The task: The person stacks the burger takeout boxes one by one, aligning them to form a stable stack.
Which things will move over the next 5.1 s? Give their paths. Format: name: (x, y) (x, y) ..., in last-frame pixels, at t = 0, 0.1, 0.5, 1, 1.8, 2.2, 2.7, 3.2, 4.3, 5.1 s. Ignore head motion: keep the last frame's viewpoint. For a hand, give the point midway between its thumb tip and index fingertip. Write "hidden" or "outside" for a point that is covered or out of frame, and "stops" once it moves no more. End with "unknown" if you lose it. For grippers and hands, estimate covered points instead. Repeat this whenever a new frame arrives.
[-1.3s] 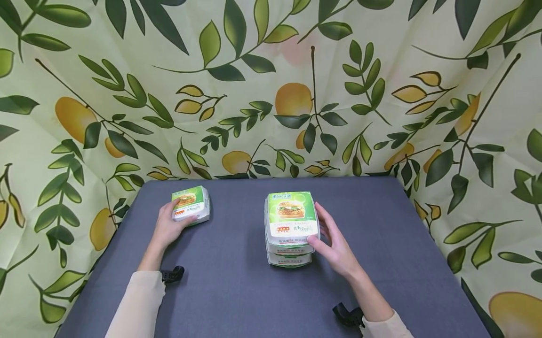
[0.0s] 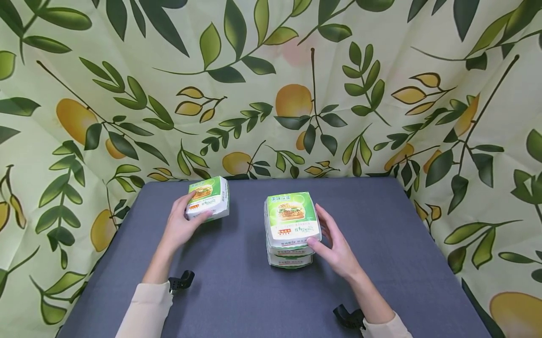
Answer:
green and white burger takeout box: (208, 198) (210, 197) (216, 193) (223, 189) (240, 188) (251, 191) (262, 194) (275, 193) (287, 198) (290, 196)
left hand: (202, 202) (204, 202) (209, 199) (216, 196) (234, 196) (245, 199) (257, 201) (267, 201) (275, 202) (273, 206)
right hand: (316, 223) (316, 223) (315, 224) (314, 224) (314, 224) (313, 224) (314, 223) (314, 222) (318, 213) (321, 209)

